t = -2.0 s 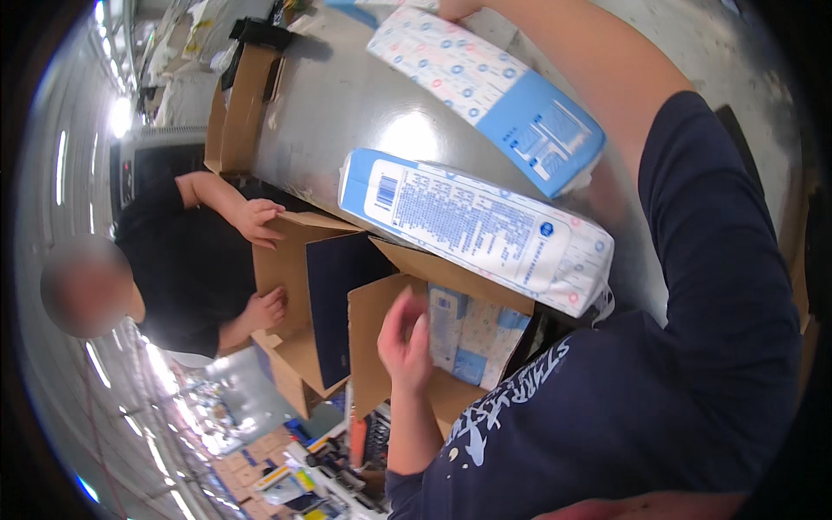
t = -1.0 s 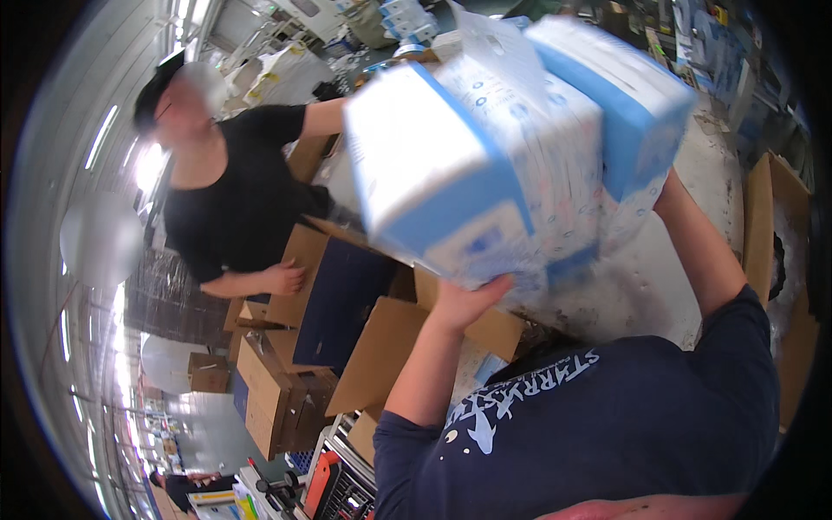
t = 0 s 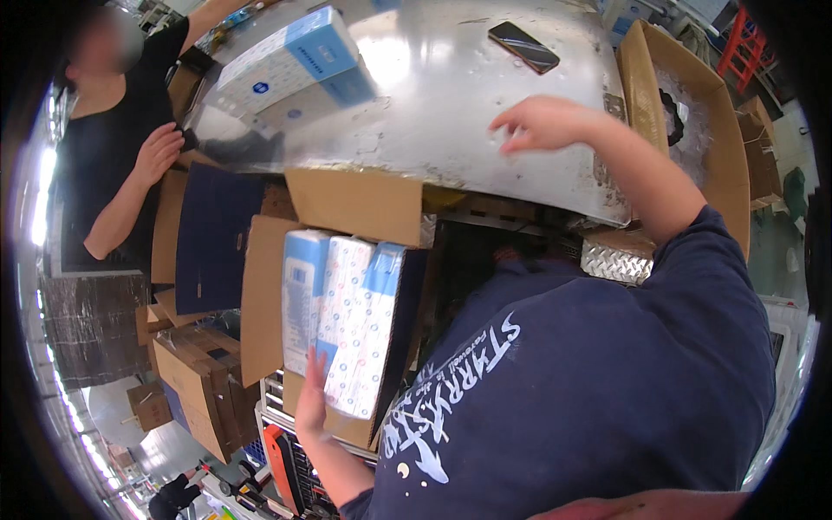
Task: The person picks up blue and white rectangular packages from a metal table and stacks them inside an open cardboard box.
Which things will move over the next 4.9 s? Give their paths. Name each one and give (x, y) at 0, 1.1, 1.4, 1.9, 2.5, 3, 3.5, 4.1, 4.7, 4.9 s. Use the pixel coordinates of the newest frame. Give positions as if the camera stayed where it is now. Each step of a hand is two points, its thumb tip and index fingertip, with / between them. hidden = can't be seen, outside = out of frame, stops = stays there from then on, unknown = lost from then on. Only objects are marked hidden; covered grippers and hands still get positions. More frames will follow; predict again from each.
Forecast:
brown and navy cardboard box: (341, 312) (315, 293) (328, 279) (339, 283) (343, 281) (336, 283) (336, 283) (327, 308) (338, 375) (324, 379)
small clear plastic hook: hidden hidden (687, 85) (573, 121) (573, 121) (432, 72) hidden hidden hidden hidden
left hand: (340, 379)/(327, 350) (352, 364)/(339, 361) (358, 355)/(345, 357) (371, 380)/(364, 369) (356, 379)/(349, 366) (332, 297)/(316, 273) (317, 289)/(307, 282) (329, 300)/(316, 280) (312, 432)/(302, 432) (378, 452)/(335, 424)
right hand: (512, 148)/(503, 128) (624, 163)/(621, 163) (666, 91)/(660, 73) (569, 65)/(577, 68) (582, 67)/(584, 64) (446, 34)/(418, 66) (431, 79)/(428, 78) (368, 165)/(356, 188) (386, 325)/(345, 306) (398, 309)/(354, 302)

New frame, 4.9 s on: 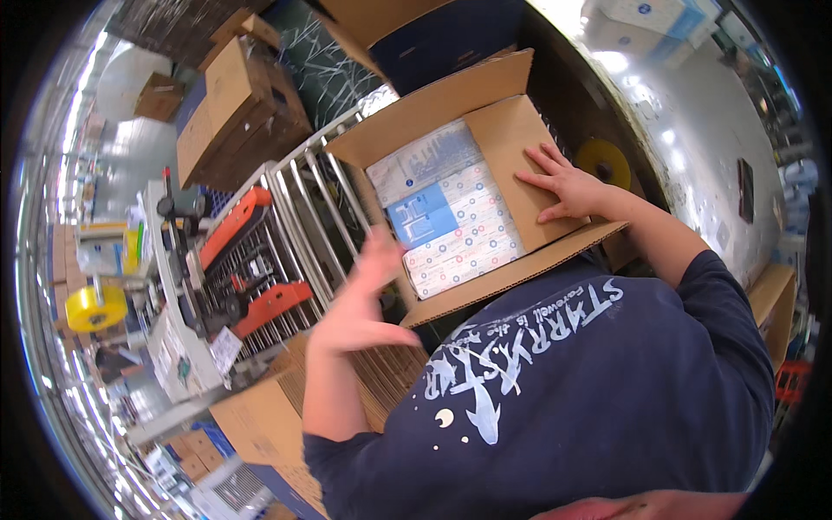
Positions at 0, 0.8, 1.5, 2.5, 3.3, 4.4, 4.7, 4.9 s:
brown and navy cardboard box: (455, 201) (446, 193) (225, 258) (217, 291) hidden hidden hidden hidden
brown and navy cardboard box: hidden (306, 458) (306, 458) (308, 459) (366, 339) (378, 221) (384, 200) (417, 169)
left hand: (413, 318)/(399, 250) (381, 190)/(378, 182) (258, 229)/(232, 228) (347, 427)/(322, 426) (607, 258)/(579, 237) (412, 278)/(385, 232) (379, 350)/(406, 256) (377, 249)/(350, 173)
right hand: (546, 220)/(520, 176) (535, 174)/(516, 142) (283, 240)/(263, 212) (504, 217)/(500, 207) (508, 198)/(456, 221) (452, 189)/(414, 160) (486, 140)/(434, 122) (384, 16)/outside

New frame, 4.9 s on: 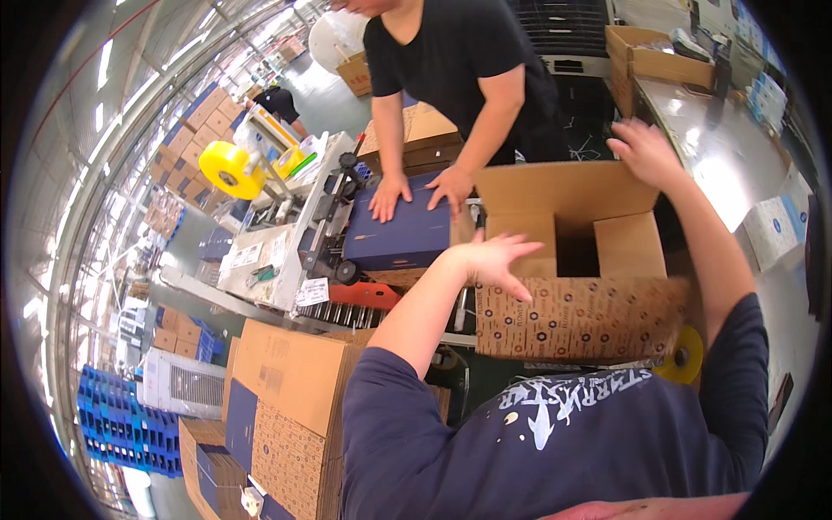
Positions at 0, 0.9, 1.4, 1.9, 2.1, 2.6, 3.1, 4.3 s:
brown and navy cardboard box: (578, 266) (517, 304) (554, 299) (532, 302) (538, 311) (624, 287) (683, 237) (683, 237)
blue and white tissue package: hidden hidden hidden (770, 221) (770, 221) (768, 222) (753, 250) (726, 223)
blue and white tissue package: hidden hidden hidden (806, 215) (806, 215) (806, 215) (806, 215) (759, 242)
left hand: (514, 305)/(525, 245) (489, 319)/(488, 286) (508, 341)/(509, 314) (469, 325)/(461, 302) (434, 332)/(426, 307) (560, 328)/(545, 290) (717, 282)/(721, 251) (716, 230)/(707, 215)
right hand: (607, 158)/(612, 146) (670, 242)/(638, 245) (656, 259)/(654, 239) (595, 316)/(603, 287) (612, 320)/(611, 287) (732, 223)/(739, 212) (746, 262)/(747, 253) (790, 271)/(785, 260)

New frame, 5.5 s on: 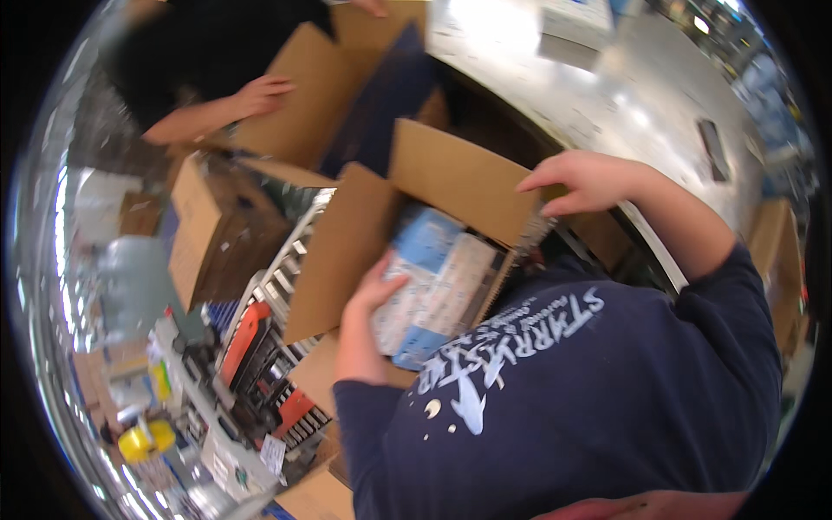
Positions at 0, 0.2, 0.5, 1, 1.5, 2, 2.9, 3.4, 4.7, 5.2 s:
brown and navy cardboard box: (416, 266) (471, 210) stops
blue and white tissue package: (410, 273) (403, 278) (392, 255) (477, 204) (450, 203) (450, 203) (450, 203) (450, 203) (450, 203) hidden
blue and white tissue package: (449, 299) (442, 300) (469, 275) (510, 236) (487, 220) (487, 220) (487, 220) (487, 220) (487, 220) hidden
blue and white tissue package: (484, 289) (463, 306) (489, 284) (530, 250) (507, 247) (507, 247) (507, 247) (507, 247) hidden hidden
blue and white tissue package: hidden hidden hidden hidden hidden hidden (535, 10) (535, 10) (562, 72) outside
blue and white tissue package: hidden hidden hidden hidden hidden hidden outside outside (605, 119) (527, 6)
blue and white tissue package: hidden hidden hidden hidden hidden hidden outside outside (663, 131) (697, 78)
small clear plastic hook: hidden hidden (688, 233) (683, 192) (670, 122) hidden hidden hidden hidden hidden
left hand: (409, 278)/(392, 252) (417, 318)/(399, 280) (406, 286)/(374, 245) (476, 248)/(466, 193) (491, 257)/(468, 205) (491, 281)/(472, 232) (474, 264)/(439, 221) (474, 149)/(466, 148) (566, 75)/(553, 85) outside
right hand: (547, 203)/(524, 180) (622, 155)/(616, 140) (722, 213)/(729, 210) (693, 190)/(691, 185) (684, 119)/(676, 104) (594, 111)/(580, 102) outside outside (688, 120)/(669, 124) (699, 87)/(671, 58)

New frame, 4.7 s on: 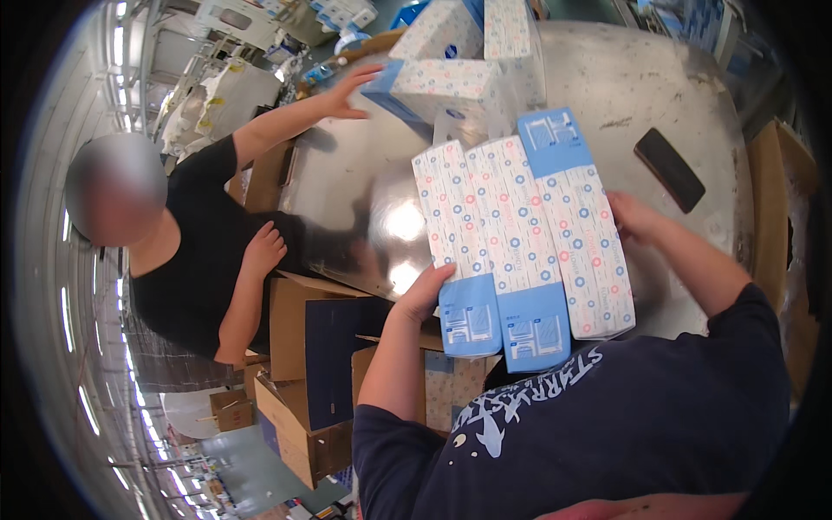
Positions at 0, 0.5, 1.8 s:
brown and navy cardboard box: (435, 390) (435, 390) (486, 380)
blue and white tissue package: (455, 247) (237, 413) (426, 431)
blue and white tissue package: (520, 253) (339, 367) (461, 438)
blue and white tissue package: (578, 224) (492, 332) (490, 455)
left hand: (452, 266)/(458, 259) (216, 435)/(207, 389) (499, 492)/(479, 466)
right hand: (598, 186)/(587, 194) (519, 303)/(479, 275) (493, 415)/(453, 411)

